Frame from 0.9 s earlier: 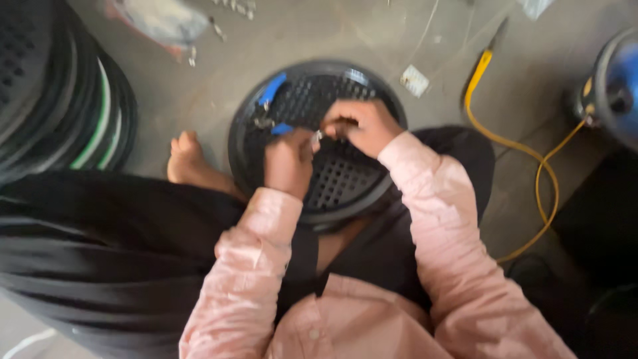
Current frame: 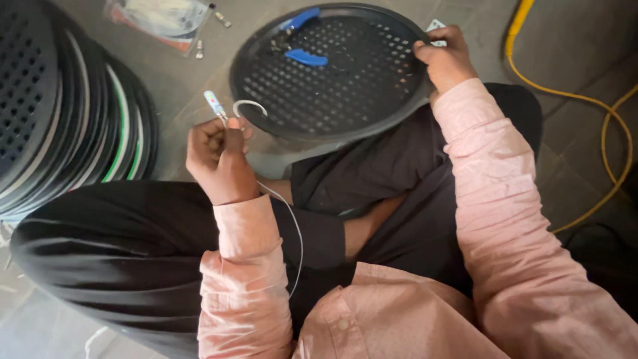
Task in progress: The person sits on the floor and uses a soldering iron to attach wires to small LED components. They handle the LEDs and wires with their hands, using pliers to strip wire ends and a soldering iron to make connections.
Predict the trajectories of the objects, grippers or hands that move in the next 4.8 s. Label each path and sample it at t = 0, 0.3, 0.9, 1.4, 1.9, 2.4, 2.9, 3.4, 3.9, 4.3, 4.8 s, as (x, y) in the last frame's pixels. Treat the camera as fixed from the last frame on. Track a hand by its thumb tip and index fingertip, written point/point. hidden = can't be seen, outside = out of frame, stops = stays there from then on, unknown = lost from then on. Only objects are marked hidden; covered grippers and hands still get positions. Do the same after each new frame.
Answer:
round black perforated grille: (334, 72) (316, 97) (285, 104) (283, 96) (276, 88) stops
small LED with white wire: (218, 110) (227, 97) (275, 117) (269, 119) (270, 111) (271, 100) (278, 105) (276, 145) (265, 138) (270, 110) (283, 111)
black electrical tape roll: hidden hidden hidden hidden (398, 23) (362, 42) (400, 147) hidden hidden hidden (310, 129)
left hand: (236, 122)/(232, 125) (245, 113)/(234, 116) (275, 127)/(275, 120) (271, 127)/(277, 123) (274, 127)/(271, 121) (275, 113)/(270, 107) (283, 118)/(275, 115) (273, 161)/(268, 158) (267, 152)/(260, 147) (279, 132)/(257, 120) (291, 131)/(281, 116)
right hand: (414, 50)/(428, 38) (387, 64)/(400, 44) (375, 67)/(350, 46) (358, 64)/(343, 42) (387, 36)/(409, 5) (396, 25)/(377, 0) (368, 196)/(433, 78) outside outside outside/(210, 313) (322, 107)/(306, 125)

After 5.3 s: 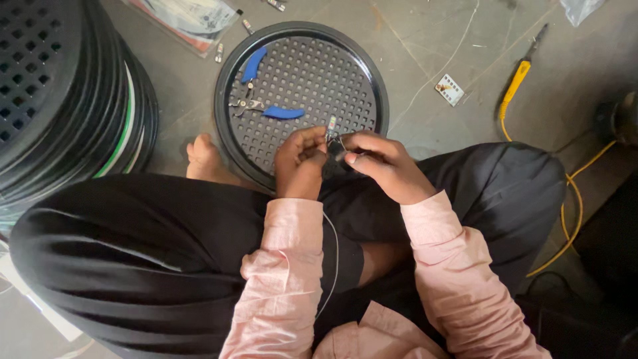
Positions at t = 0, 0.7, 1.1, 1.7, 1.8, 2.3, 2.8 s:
small LED with white wire: (331, 130) (334, 128) (346, 134) (338, 136) (340, 133) (329, 150) (335, 132)
black electrical tape roll: (345, 155) (344, 143) (337, 126) (346, 149) (346, 156) (345, 142) (342, 142)
left hand: (326, 147)/(324, 131) (323, 143)/(302, 109) (338, 151)/(293, 115) (318, 154)/(307, 129) (318, 152)/(323, 136) (323, 159)/(327, 137) (319, 144)/(320, 132)
right hand: (353, 161)/(346, 157) (338, 155)/(347, 146) (348, 146)/(350, 130) (356, 184)/(357, 152) (356, 182)/(360, 158) (346, 156)/(352, 144) (343, 154)/(348, 145)

